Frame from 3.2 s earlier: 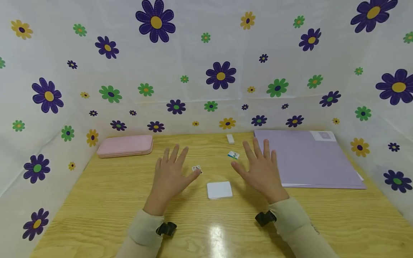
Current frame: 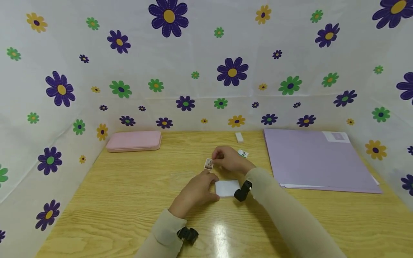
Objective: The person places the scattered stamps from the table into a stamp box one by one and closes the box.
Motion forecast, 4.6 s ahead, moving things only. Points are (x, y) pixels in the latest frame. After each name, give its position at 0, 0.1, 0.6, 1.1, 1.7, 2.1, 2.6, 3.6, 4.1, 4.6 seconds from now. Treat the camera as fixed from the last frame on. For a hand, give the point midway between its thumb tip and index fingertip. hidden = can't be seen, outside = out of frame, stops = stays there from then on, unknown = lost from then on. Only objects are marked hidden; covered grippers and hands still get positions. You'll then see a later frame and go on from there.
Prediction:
brown picture stamp: (208, 164) (209, 163) (218, 165) (223, 174) (223, 185) (222, 189) (220, 190) stops
right hand: (213, 160) (214, 159) (221, 160) (226, 168) (224, 178) (223, 182) (222, 183) (220, 181) (221, 179) (226, 170)

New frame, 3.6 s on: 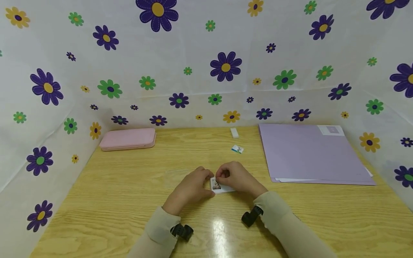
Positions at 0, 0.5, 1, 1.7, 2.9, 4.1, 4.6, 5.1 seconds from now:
white and teal panda stamp: (237, 149) (237, 149) (237, 149) (237, 149) (236, 150) (237, 153) (233, 157) (230, 165)
right hand: (217, 178) (218, 175) (223, 166) (235, 150) (241, 147) (239, 149) (236, 152) (232, 160)

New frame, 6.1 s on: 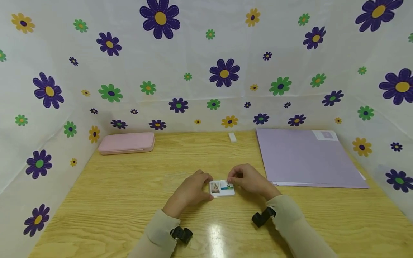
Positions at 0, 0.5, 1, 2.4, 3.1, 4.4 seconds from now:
left hand: (214, 187) (214, 187) (214, 187) (214, 185) (199, 173) (168, 176)
right hand: (229, 179) (227, 181) (227, 181) (227, 174) (217, 172) (189, 174)

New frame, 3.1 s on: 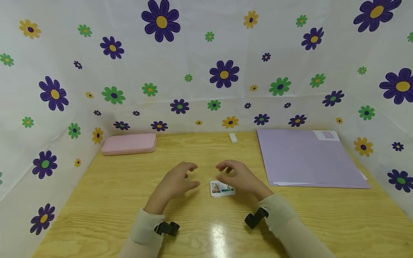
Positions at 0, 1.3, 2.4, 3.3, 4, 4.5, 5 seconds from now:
clear plastic box lid: (175, 181) (175, 181) (177, 183) (186, 177) (204, 177) (216, 180) (222, 184)
left hand: (200, 173) (169, 176) (171, 180) (177, 175) (195, 175) (207, 179) (213, 182)
right hand: (217, 171) (190, 174) (188, 178) (197, 175) (215, 175) (226, 178) (232, 182)

